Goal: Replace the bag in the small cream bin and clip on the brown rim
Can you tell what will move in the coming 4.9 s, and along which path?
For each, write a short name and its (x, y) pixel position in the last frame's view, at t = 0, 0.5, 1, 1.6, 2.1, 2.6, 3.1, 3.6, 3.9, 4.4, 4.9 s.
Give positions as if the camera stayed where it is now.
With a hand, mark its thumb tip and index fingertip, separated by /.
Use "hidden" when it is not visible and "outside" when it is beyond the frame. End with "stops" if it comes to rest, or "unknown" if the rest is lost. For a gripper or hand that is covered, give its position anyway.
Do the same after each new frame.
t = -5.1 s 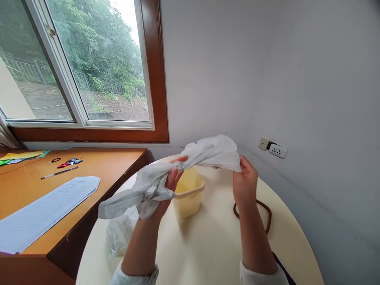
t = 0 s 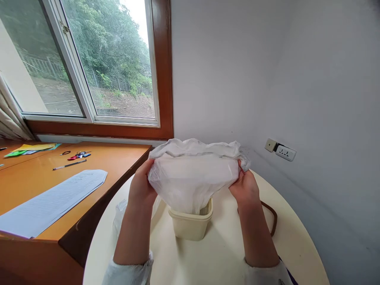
white plastic bin bag: (195, 170) (191, 182) (194, 191) (194, 192) (193, 185) (188, 189) (196, 203) (193, 206) (191, 216) (190, 225) (196, 217)
left hand: (158, 157)/(161, 158) (140, 158)/(128, 158) (180, 176)/(180, 179) (178, 176)/(178, 184) (174, 169)/(174, 174) (177, 166)/(178, 159) (184, 180)/(186, 183) (156, 191)/(153, 196) outside (180, 235)/(177, 197) (163, 180)/(156, 184)
right hand: (239, 160)/(229, 156) (239, 163)/(238, 157) (216, 168)/(211, 173) (209, 174)/(207, 179) (216, 165)/(213, 167) (203, 187)/(203, 193) (204, 180)/(200, 185) (212, 182)/(213, 188) (221, 174)/(220, 177) (210, 244)/(206, 210) (240, 251)/(236, 257)

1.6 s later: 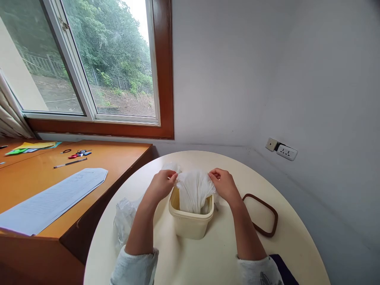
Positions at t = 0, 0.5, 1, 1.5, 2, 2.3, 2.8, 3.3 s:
white plastic bin bag: (195, 191) (194, 184) (189, 188) (197, 202) (194, 205) (192, 216) (191, 224) (197, 216)
left hand: (179, 175)/(179, 183) (175, 167)/(175, 172) (178, 165)/(179, 158) (185, 179)/(187, 182) (157, 191)/(153, 195) outside (181, 234)/(178, 196) (164, 178)/(157, 183)
right hand: (210, 173)/(208, 178) (218, 164)/(214, 166) (205, 186)/(204, 192) (205, 179)/(201, 184) (213, 181)/(214, 187) (223, 173)/(221, 176) (211, 244)/(207, 210) (241, 251)/(237, 257)

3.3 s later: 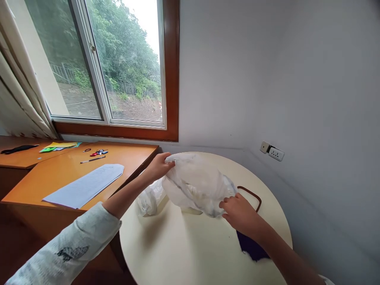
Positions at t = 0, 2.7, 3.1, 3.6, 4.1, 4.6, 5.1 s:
white plastic bin bag: (197, 186) (198, 203) (201, 197) (201, 195) stops
small cream bin: (192, 199) (192, 199) (192, 199) (192, 199) (192, 199) (192, 199) (201, 191)
right hand: (225, 211)/(222, 215) (218, 210)/(209, 206) (228, 199)/(219, 193) (218, 179)/(222, 190) (231, 168)/(236, 179) (228, 167)/(227, 169) (215, 176)/(216, 186)

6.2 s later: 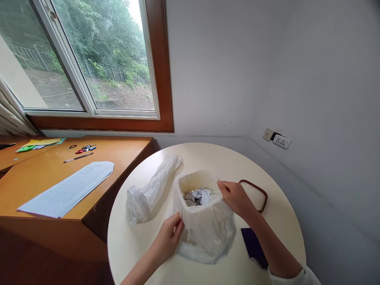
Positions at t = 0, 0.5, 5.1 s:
white plastic bin bag: (205, 218) (208, 217) (198, 210)
left hand: (185, 221)/(187, 226) (196, 221)/(200, 208) (195, 216)/(177, 186)
right hand: (218, 183)/(230, 194) (224, 175)/(234, 187) (222, 217)/(223, 192)

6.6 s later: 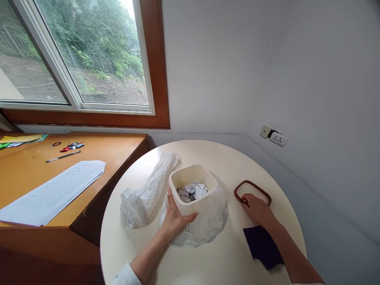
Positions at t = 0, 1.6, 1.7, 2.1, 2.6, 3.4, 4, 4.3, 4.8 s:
white plastic bin bag: (197, 210) hidden (198, 202) (198, 202) (198, 205) (198, 205) (188, 195) (182, 191) (178, 183)
small cream bin: (193, 196) hidden (200, 186) (200, 185) (196, 192) (197, 191) (186, 182) (181, 179) (176, 174)
brown bin rim: (253, 195) (199, 174) (199, 174) (200, 173) (196, 177) (198, 178) (187, 170) (181, 168) (176, 163)
right hand: (244, 203)/(242, 202) (185, 183)/(182, 180) (185, 183)/(182, 179) (185, 184)/(182, 178) (185, 173)/(188, 157) (185, 176)/(186, 163) (173, 171)/(174, 158) (167, 167)/(167, 156) (164, 163)/(162, 155)

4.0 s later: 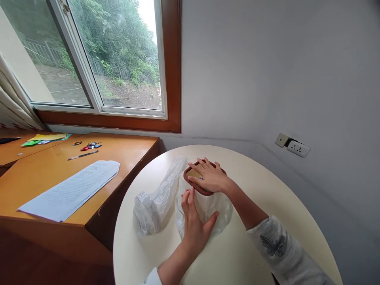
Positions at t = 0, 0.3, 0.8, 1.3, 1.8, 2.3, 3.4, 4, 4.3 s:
white plastic bin bag: (205, 204) (199, 199) (194, 190) (192, 188) (193, 186) (195, 190) (195, 186) (189, 181) (187, 176)
small cream bin: (204, 190) (198, 186) (192, 180) (190, 175) (191, 175) (192, 178) (194, 179) (189, 174) (188, 169)
brown bin rim: (204, 177) (198, 174) (191, 169) (189, 164) (192, 164) (193, 165) (194, 165) (190, 162) (187, 159)
dark purple cloth: (292, 273) (292, 273) (292, 273) (292, 273) (292, 273) (269, 267) (189, 228) (182, 217) (180, 210)
left hand: (212, 210)/(194, 189) (210, 207)/(192, 188) (208, 206)/(191, 187) (207, 206)/(194, 186) (208, 205)/(197, 189) (209, 222)/(208, 208) (195, 226)/(196, 216) (180, 227)/(189, 215) (177, 219)/(187, 209)
right hand: (190, 176)/(190, 163) (184, 173)/(182, 161) (180, 168)/(177, 159) (185, 158)/(181, 151) (272, 234)/(263, 230) (257, 283)/(253, 247) (201, 208)/(206, 191) (194, 193)/(201, 178) (193, 187)/(199, 175)

